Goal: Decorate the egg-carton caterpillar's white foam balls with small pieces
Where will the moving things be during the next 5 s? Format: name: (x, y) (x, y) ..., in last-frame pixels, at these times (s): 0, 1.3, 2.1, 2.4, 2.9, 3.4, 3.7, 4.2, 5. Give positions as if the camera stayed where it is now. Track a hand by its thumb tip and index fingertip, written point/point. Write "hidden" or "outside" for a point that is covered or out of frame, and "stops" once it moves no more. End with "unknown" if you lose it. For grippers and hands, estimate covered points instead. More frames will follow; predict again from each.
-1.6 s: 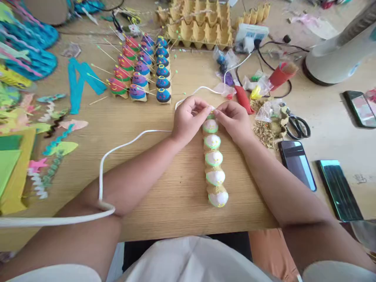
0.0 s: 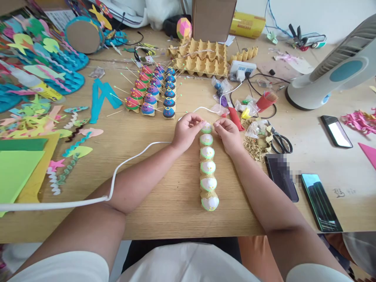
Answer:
right hand: (213, 121)/(217, 127) (212, 125)/(213, 127) (212, 123)/(213, 127) (212, 123)/(213, 127) (211, 125)/(213, 128) (208, 126)/(212, 129) (205, 126)/(210, 128) (202, 128)/(209, 130) (203, 128)/(211, 128)

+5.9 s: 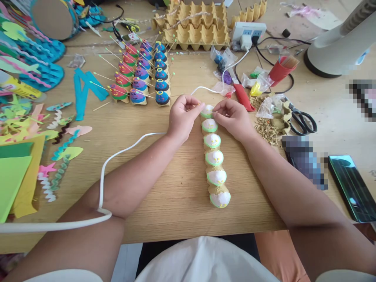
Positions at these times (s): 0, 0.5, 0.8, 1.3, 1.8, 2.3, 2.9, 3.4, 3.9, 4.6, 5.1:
left hand: (203, 102)/(196, 103) (203, 103)/(196, 103) (204, 104)/(196, 103) (203, 105)/(197, 104) (203, 105)/(197, 104) (203, 104)/(196, 103) (204, 101)/(197, 102) (199, 89)/(196, 99) (215, 107)/(214, 105) (218, 113)/(216, 97) (216, 112)/(212, 94)
right hand: (205, 114)/(214, 112) (207, 114)/(213, 114) (209, 113)/(213, 115) (209, 112)/(214, 113) (219, 99)/(222, 106) (217, 99)/(221, 109) (229, 92)/(228, 103) (227, 90)/(225, 99) (216, 103)/(216, 112) (215, 109)/(213, 115) (214, 108)/(213, 111)

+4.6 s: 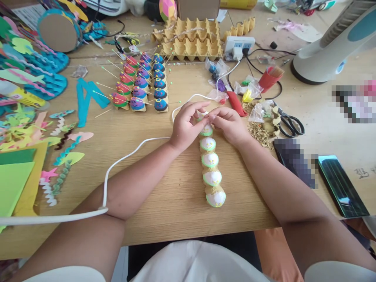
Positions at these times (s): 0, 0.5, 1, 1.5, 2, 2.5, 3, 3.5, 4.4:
left hand: (212, 118)/(210, 104) (210, 117)/(207, 101) (210, 119)/(205, 97) (193, 107)/(192, 94) (191, 104)/(192, 96) (195, 109)/(194, 99) (197, 110)/(197, 101) (194, 113)/(194, 104) (194, 117)/(198, 125)
right hand: (208, 115)/(208, 120) (208, 114)/(208, 117) (207, 116)/(211, 118) (222, 101)/(222, 114) (217, 110)/(220, 113) (218, 110)/(217, 116) (218, 108)/(218, 120) (219, 110)/(216, 112) (256, 118)/(254, 116)

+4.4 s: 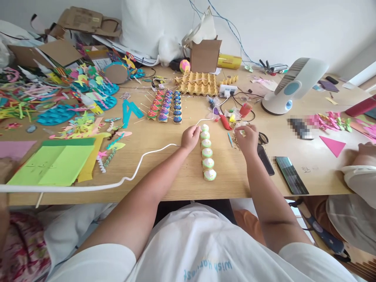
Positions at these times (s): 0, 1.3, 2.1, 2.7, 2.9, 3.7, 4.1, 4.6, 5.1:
small clear plastic bag of pink clay: (214, 118) (214, 118) (214, 116) (217, 128) (212, 128) (211, 128) stops
left hand: (199, 127)/(201, 133) (200, 123)/(199, 136) (194, 119)/(196, 133) (202, 128)/(201, 124) (204, 130)/(203, 126) (205, 129)/(204, 128) (204, 127)/(202, 126) (205, 128)/(203, 128) (202, 126)/(202, 128)
right hand: (236, 130)/(235, 129) (229, 132)/(231, 139) (217, 118)/(216, 122) (219, 127)/(220, 128) unknown

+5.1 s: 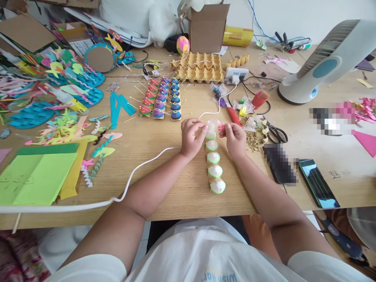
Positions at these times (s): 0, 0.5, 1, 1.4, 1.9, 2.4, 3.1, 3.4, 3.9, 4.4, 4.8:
left hand: (206, 126)/(206, 127) (207, 126)/(205, 127) (215, 133)/(212, 132) (216, 133)/(212, 134) (212, 130)/(210, 131) (214, 132)/(214, 129) (213, 132)/(213, 133) (211, 129)/(210, 130) (211, 129)/(211, 130) (210, 128)/(210, 130) (214, 132)/(214, 133)
right hand: (226, 123)/(221, 129) (217, 129)/(223, 121) (211, 135)/(215, 136) (216, 132)/(215, 135) (215, 132)/(215, 135) (217, 133)/(215, 133) (215, 134)/(214, 136) (220, 130)/(221, 123) (263, 163)/(270, 155) (215, 132)/(218, 131) (213, 133)/(216, 135)

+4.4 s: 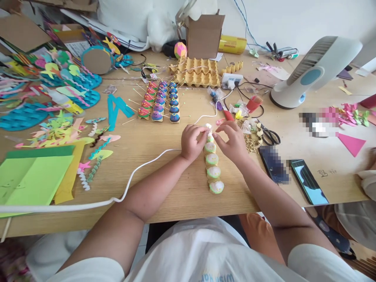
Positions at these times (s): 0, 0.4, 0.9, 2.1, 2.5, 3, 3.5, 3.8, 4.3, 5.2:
right hand: (213, 135)/(216, 134) (211, 135)/(214, 137) (213, 136)/(214, 139) (214, 136)/(214, 140) (214, 137)/(215, 141) (213, 136)/(214, 136) (222, 127)/(222, 128) (222, 127)/(223, 130) (225, 125)/(224, 131) (220, 129)/(221, 132)

